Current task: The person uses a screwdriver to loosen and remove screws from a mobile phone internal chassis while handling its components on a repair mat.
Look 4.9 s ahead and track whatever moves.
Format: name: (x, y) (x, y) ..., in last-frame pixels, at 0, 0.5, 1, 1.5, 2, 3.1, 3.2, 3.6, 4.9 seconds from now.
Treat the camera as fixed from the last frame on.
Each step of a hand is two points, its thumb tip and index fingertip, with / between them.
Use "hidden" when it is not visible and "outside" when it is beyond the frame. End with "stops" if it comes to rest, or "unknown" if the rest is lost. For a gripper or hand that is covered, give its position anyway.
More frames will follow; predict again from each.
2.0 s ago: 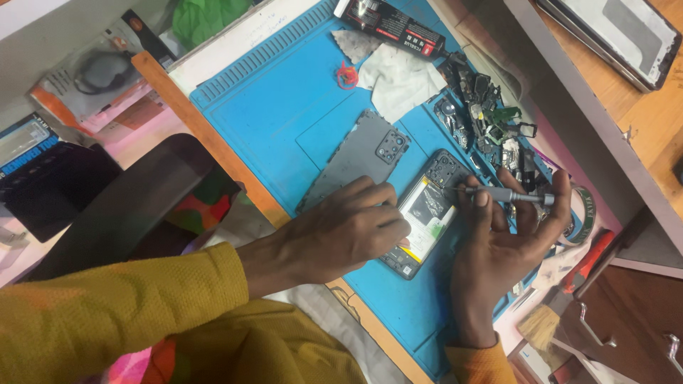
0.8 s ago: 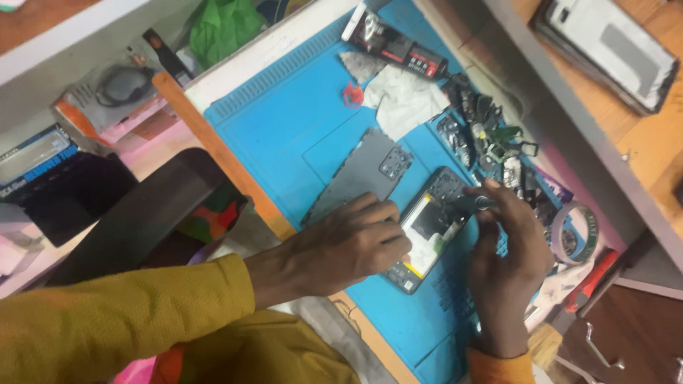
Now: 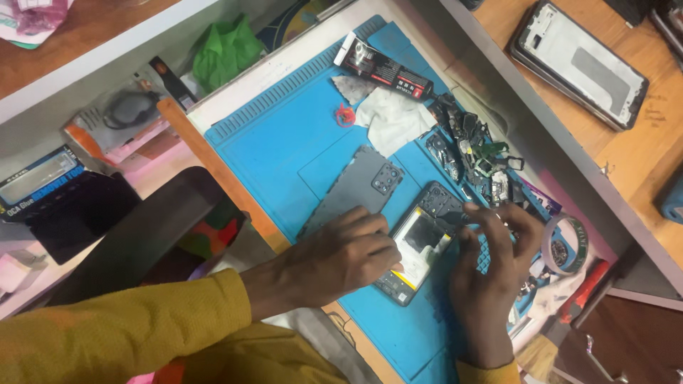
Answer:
grey precision screwdriver: (459, 219) (462, 216) (466, 218) (449, 243) (450, 245) (477, 198) (476, 202) (466, 202) (443, 192)
left hand: (377, 264)/(387, 261) (378, 265)/(384, 262) (383, 263)/(388, 260) (378, 261)/(393, 253) (382, 264)/(391, 254) (379, 259)/(378, 256) (371, 259)/(379, 258) (369, 254)/(376, 256) (388, 304)/(383, 309)
right hand: (466, 228)/(477, 204) (468, 227)/(479, 195) (461, 225)/(510, 193) (433, 253)/(488, 205) (438, 250)/(494, 208) (463, 205)/(531, 181) (462, 207)/(527, 183) (461, 213)/(507, 184) (462, 201)/(456, 161)

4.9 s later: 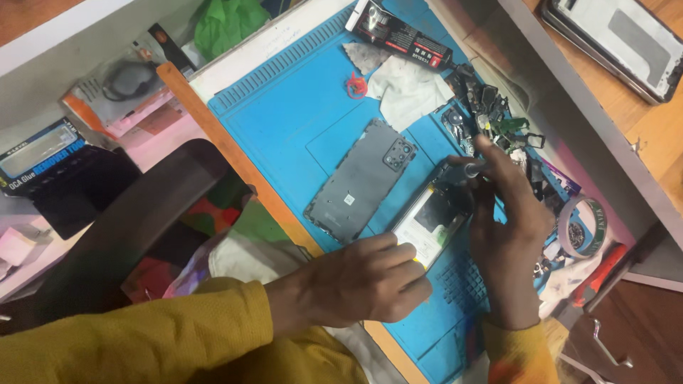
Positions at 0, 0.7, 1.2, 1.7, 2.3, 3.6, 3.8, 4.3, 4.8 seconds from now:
grey precision screwdriver: (462, 173) (457, 172) (460, 171) (458, 173) (465, 177) (464, 179) (461, 180) (495, 195) (540, 183)
left hand: (400, 290)/(394, 295) (412, 294)/(410, 287) (413, 295)/(410, 288) (411, 296)/(410, 289) (408, 295)/(410, 289) (410, 291)/(406, 287) (392, 263)/(394, 266) (399, 237)/(397, 230) (395, 238)/(394, 235)
right hand: (482, 183)/(479, 139) (476, 187)/(467, 147) (460, 184)/(479, 144) (460, 184)/(469, 150) (475, 187)/(482, 149) (475, 193)/(485, 154) (462, 191)/(487, 154) (489, 196)/(555, 169) (514, 180)/(602, 166)

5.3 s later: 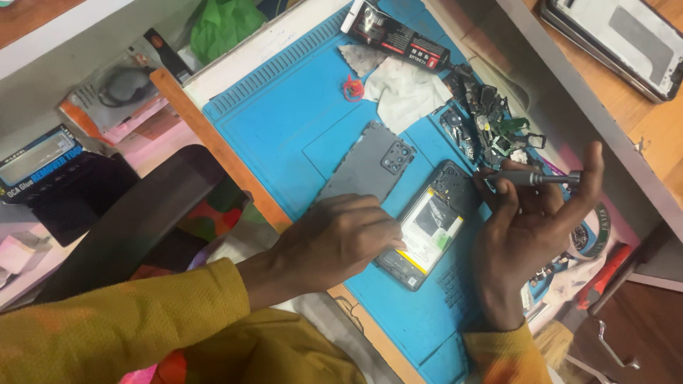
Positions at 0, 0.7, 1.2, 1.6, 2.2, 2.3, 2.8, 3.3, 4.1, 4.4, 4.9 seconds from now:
grey precision screwdriver: (527, 178) (524, 171) (522, 171) (521, 170) (490, 167) (493, 168) (491, 167) (489, 171) (467, 241) (462, 251) (468, 253)
left hand: (394, 247)/(383, 243) (393, 248)/(381, 242) (392, 248)/(378, 243) (392, 247)/(377, 244) (393, 253)/(383, 247) (393, 255)/(382, 249) (379, 254)/(377, 260) (384, 270)/(380, 270) (386, 257)/(388, 247) (385, 255)/(388, 246) (387, 259)/(394, 246)
right hand: (510, 191)/(594, 161) (504, 157)/(585, 132) (501, 159)/(580, 136) (495, 167)/(573, 141) (485, 177)/(515, 136) (494, 175)/(520, 131) (495, 171)/(516, 133) (484, 179)/(513, 144) (461, 251)/(524, 216) (446, 256)/(524, 220) (452, 257)/(530, 222)

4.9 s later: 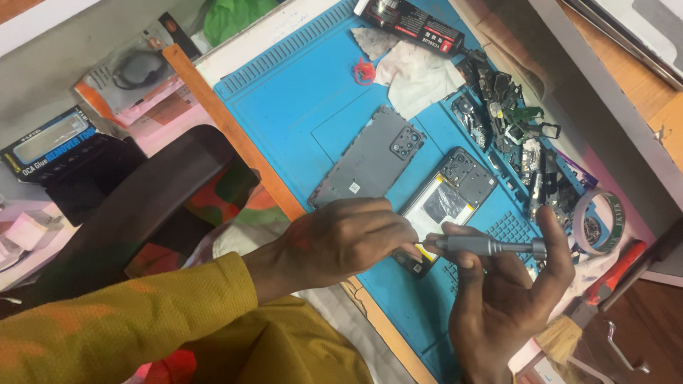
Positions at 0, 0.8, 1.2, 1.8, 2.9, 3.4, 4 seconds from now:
grey precision screwdriver: (483, 245) (555, 197) (549, 197) (553, 198) (543, 191) (539, 181) (532, 178)
left hand: (399, 249)/(407, 236) (394, 248)/(396, 247) (404, 249)/(392, 246) (406, 252)/(386, 248) (397, 245)/(386, 252) (404, 254)/(394, 250) (408, 257)/(392, 253)
right hand: (466, 249)/(551, 215) (545, 194)/(603, 182) (536, 193)/(600, 188) (528, 197)/(618, 193) (552, 202)/(587, 166) (542, 193)/(583, 151) (528, 190)/(567, 148)

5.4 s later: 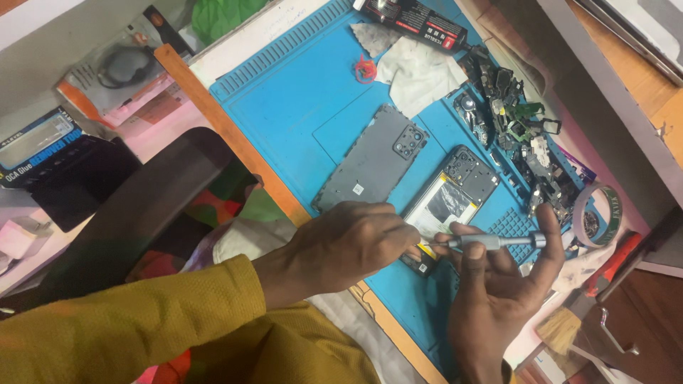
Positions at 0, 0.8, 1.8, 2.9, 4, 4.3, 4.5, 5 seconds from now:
grey precision screwdriver: (486, 241) (481, 241) (534, 222) (500, 152) (489, 149) (485, 145) (503, 146) (478, 251)
left hand: (405, 252)/(399, 246) (408, 253)/(408, 243) (408, 254)/(392, 247) (390, 250)/(389, 251) (406, 253)/(390, 249) (412, 256)/(390, 247) (415, 255)/(393, 246) (408, 258)/(395, 247)
right hand: (472, 243)/(544, 215) (468, 243)/(535, 214) (513, 218)/(599, 200) (488, 156)/(544, 119) (498, 156)/(509, 114) (490, 153)/(498, 118) (490, 146)/(547, 116) (468, 249)/(535, 220)

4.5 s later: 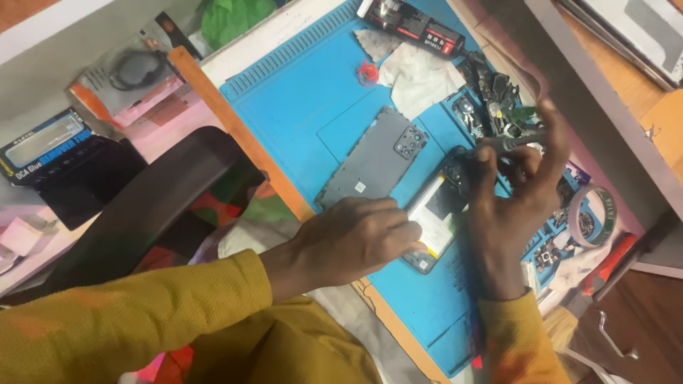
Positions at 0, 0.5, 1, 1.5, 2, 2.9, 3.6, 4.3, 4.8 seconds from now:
grey precision screwdriver: (506, 143) (480, 246) (482, 244) (488, 247) (481, 242) (486, 244) (485, 244) (489, 249) (540, 169)
left hand: (419, 249)/(397, 241) (411, 253)/(400, 241) (413, 251)/(404, 240) (414, 249)/(397, 241) (414, 250)/(398, 240) (410, 251)/(398, 242) (409, 251)/(397, 243) (400, 248)/(399, 243) (408, 249)/(398, 241)
right hand: (493, 143)/(549, 113) (471, 244)/(536, 216) (467, 248)/(543, 224) (471, 249)/(549, 230) (460, 244)/(535, 216) (470, 246)/(545, 222) (470, 246)/(545, 222) (477, 247)/(558, 232) (527, 168)/(611, 146)

